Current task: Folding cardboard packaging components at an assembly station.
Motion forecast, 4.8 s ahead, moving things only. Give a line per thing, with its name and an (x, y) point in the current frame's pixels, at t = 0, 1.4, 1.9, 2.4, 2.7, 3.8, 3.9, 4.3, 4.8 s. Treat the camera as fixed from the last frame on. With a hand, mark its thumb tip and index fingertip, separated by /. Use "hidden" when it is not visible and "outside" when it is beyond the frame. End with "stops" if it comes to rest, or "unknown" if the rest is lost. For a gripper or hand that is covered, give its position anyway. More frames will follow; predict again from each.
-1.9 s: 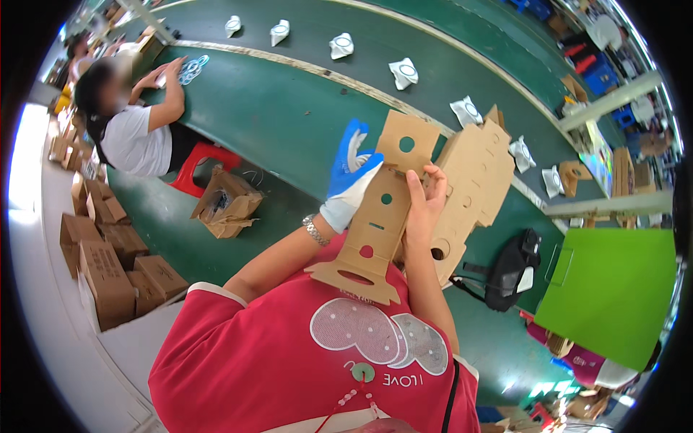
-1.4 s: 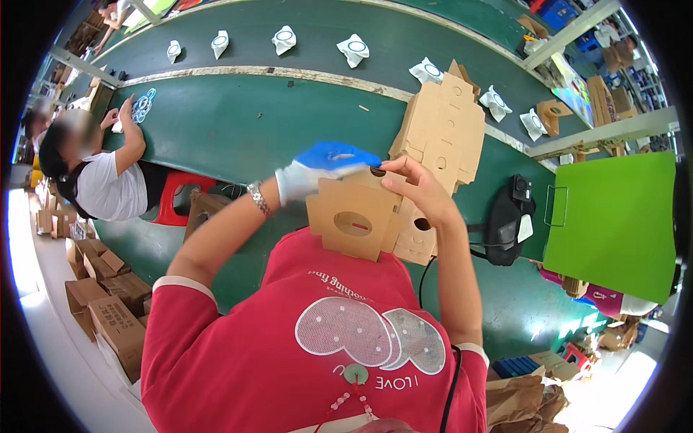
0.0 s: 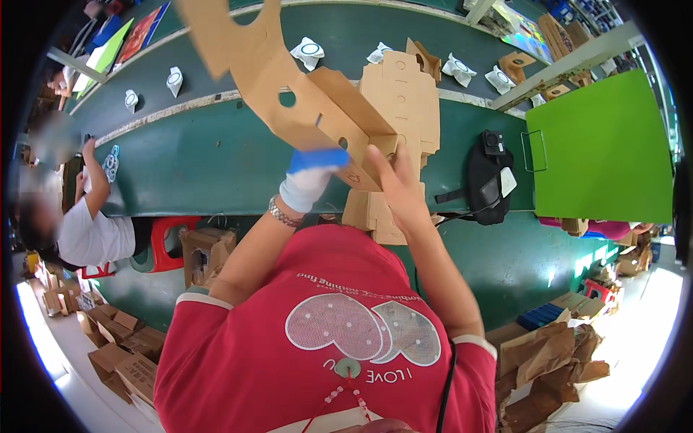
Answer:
brown die-cut cardboard insert: (319, 119) (363, 187) (376, 241) (384, 205) (400, 169) (389, 201) (391, 197) (390, 197) (382, 167)
left hand: (343, 158)/(341, 135) (348, 191)/(343, 173) (324, 189)/(342, 192) (373, 155)/(376, 156) (376, 213)/(365, 151) (373, 189)/(381, 152) (372, 186)/(381, 163) (377, 181)/(374, 169) (375, 194)/(368, 166)
right hand: (371, 158)/(384, 151) (382, 193)/(390, 180) (389, 205)/(372, 201) (395, 179)/(396, 176) (415, 165)/(426, 162) (387, 181)/(391, 173) (389, 178)/(389, 172) (397, 196)/(399, 170) (407, 172)/(411, 165)

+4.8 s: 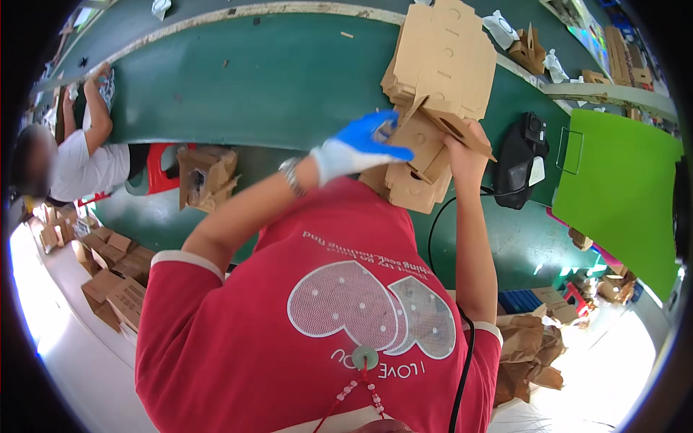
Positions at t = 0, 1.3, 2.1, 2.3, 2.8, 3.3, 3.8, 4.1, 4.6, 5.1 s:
brown die-cut cardboard insert: (431, 139) outside stops
brown die-cut cardboard insert: (446, 67) (439, 104) (442, 140) (391, 143) (361, 160) (371, 190) (368, 204) (371, 202) (371, 215) (372, 208)
left hand: (405, 153)/(401, 117) (415, 179)/(398, 168) (354, 54)/(399, 70) (339, 43)/(360, 30) (294, 91)/(340, 82) (365, 116)/(373, 109) (345, 95)/(372, 105) (357, 94)/(386, 109) (394, 152)/(403, 128) (389, 136)/(385, 129)
right hand: (444, 132)/(449, 126) (440, 181)/(458, 163) (461, 148)/(446, 177) (500, 109)/(433, 82) (400, 127)/(415, 87) (410, 150)/(407, 131) (435, 141)/(403, 140) (446, 148)/(423, 145) (407, 156)/(400, 140) (400, 148)/(409, 137)

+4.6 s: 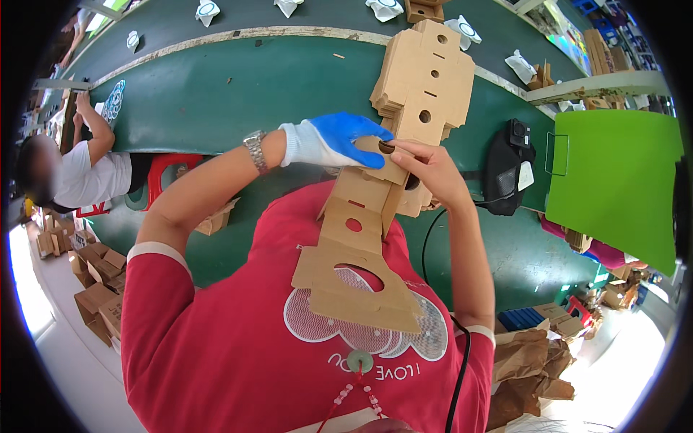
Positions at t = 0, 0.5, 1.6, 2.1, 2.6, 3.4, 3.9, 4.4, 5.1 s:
brown die-cut cardboard insert: (361, 206) (363, 205) (381, 106) (380, 152) (394, 131) (389, 180) (435, 125) (426, 129) (398, 161)
left hand: (382, 152)/(390, 132) (378, 141)/(375, 136) (372, 148)/(388, 126) (347, 154)/(359, 124) (359, 131)/(348, 107) (396, 133)/(397, 125) (437, 162)/(441, 87) (429, 157)/(421, 104) (398, 162)/(403, 118)
right hand: (395, 156)/(388, 143) (388, 152)/(396, 142) (392, 193)/(418, 152) (397, 163)/(375, 154) (400, 140)/(407, 139) (398, 157)/(395, 153) (434, 135)/(445, 133) (433, 138)/(445, 143) (407, 150)/(417, 139)

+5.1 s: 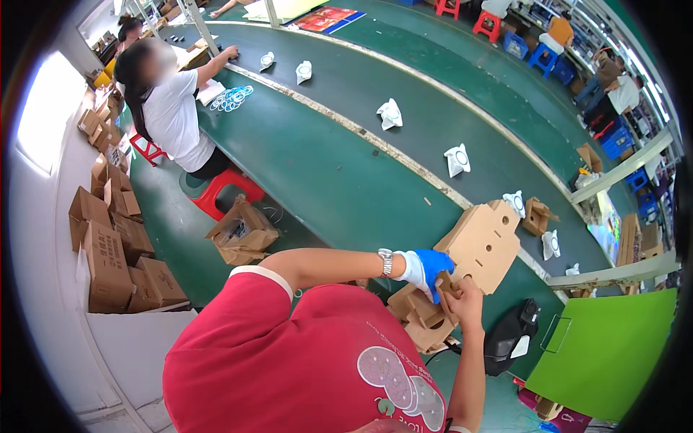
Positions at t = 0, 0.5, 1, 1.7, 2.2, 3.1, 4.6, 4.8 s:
brown die-cut cardboard insert: (435, 301) (441, 305) (445, 305) (452, 209) (488, 183) stops
brown die-cut cardboard insert: (482, 249) (482, 249) (482, 249) (482, 249) (471, 273) (465, 281) (410, 348) (414, 349)
left hand: (433, 302)/(451, 270) (429, 298)/(439, 281) (438, 291)/(438, 281) (408, 196)/(406, 194) (427, 198)/(418, 199) (438, 231)/(448, 245) (423, 297)/(418, 268) (419, 312)/(425, 303)
right hand: (443, 295)/(454, 291) (443, 312)/(457, 293) (451, 299)/(460, 292) (466, 287)/(480, 286) (432, 323)/(456, 323) (468, 317)/(458, 340) (454, 303)/(456, 290) (470, 312)/(442, 302)

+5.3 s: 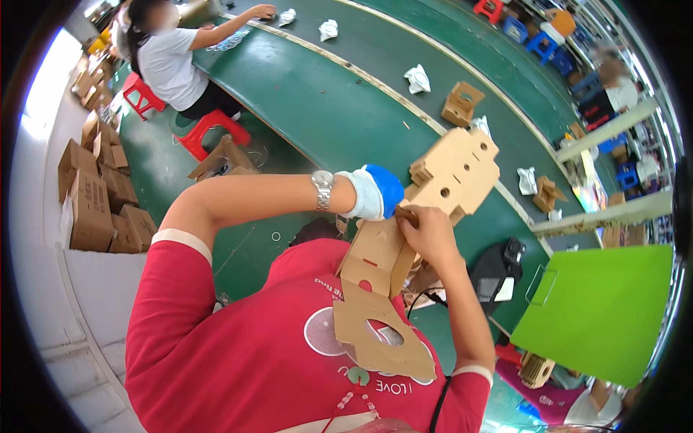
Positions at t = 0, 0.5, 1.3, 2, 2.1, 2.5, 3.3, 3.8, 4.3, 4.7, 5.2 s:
brown die-cut cardboard insert: (376, 265) (395, 178) (430, 164) (444, 215) (437, 208) (430, 199) (412, 232) (462, 180) (468, 179) (461, 176) (455, 154)
left hand: (388, 215)/(380, 206) (363, 195)/(392, 155) (413, 191)/(422, 176) (394, 219)/(408, 196) (397, 207)/(406, 188) (396, 201)/(394, 170) (415, 214)/(423, 200) (442, 218)/(448, 154) (446, 223)/(446, 169) (418, 202)/(439, 172) (424, 204)/(429, 193)
right hand: (404, 220)/(404, 210) (422, 208)/(413, 215) (423, 233)/(462, 211) (429, 237)/(409, 230) (428, 230)/(407, 225) (423, 217)/(438, 206) (413, 229)/(412, 232) (444, 204)/(453, 205) (443, 209)/(454, 210) (437, 205)/(442, 200) (442, 219)/(451, 203)

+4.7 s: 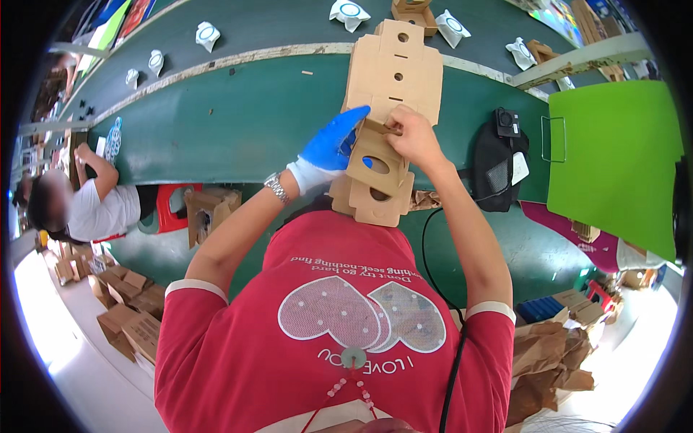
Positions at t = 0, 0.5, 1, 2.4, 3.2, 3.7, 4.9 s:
brown die-cut cardboard insert: (379, 157) (312, 138) (327, 149) outside stops
brown die-cut cardboard insert: (396, 87) (396, 87) (396, 87) (399, 118) (328, 107) (355, 133) (349, 209)
left hand: (367, 159)/(367, 111) (376, 150)/(374, 132) (383, 138)/(385, 123) (338, 154)/(341, 145) (258, 44)/(293, 43) (287, 132)/(292, 91) (331, 145)/(320, 112)
right hand: (392, 136)/(393, 128) (404, 156)/(404, 130) (399, 138)/(413, 134) (397, 189)/(424, 172) (359, 153)/(327, 158) (364, 136)/(375, 82) (401, 134)/(373, 135)

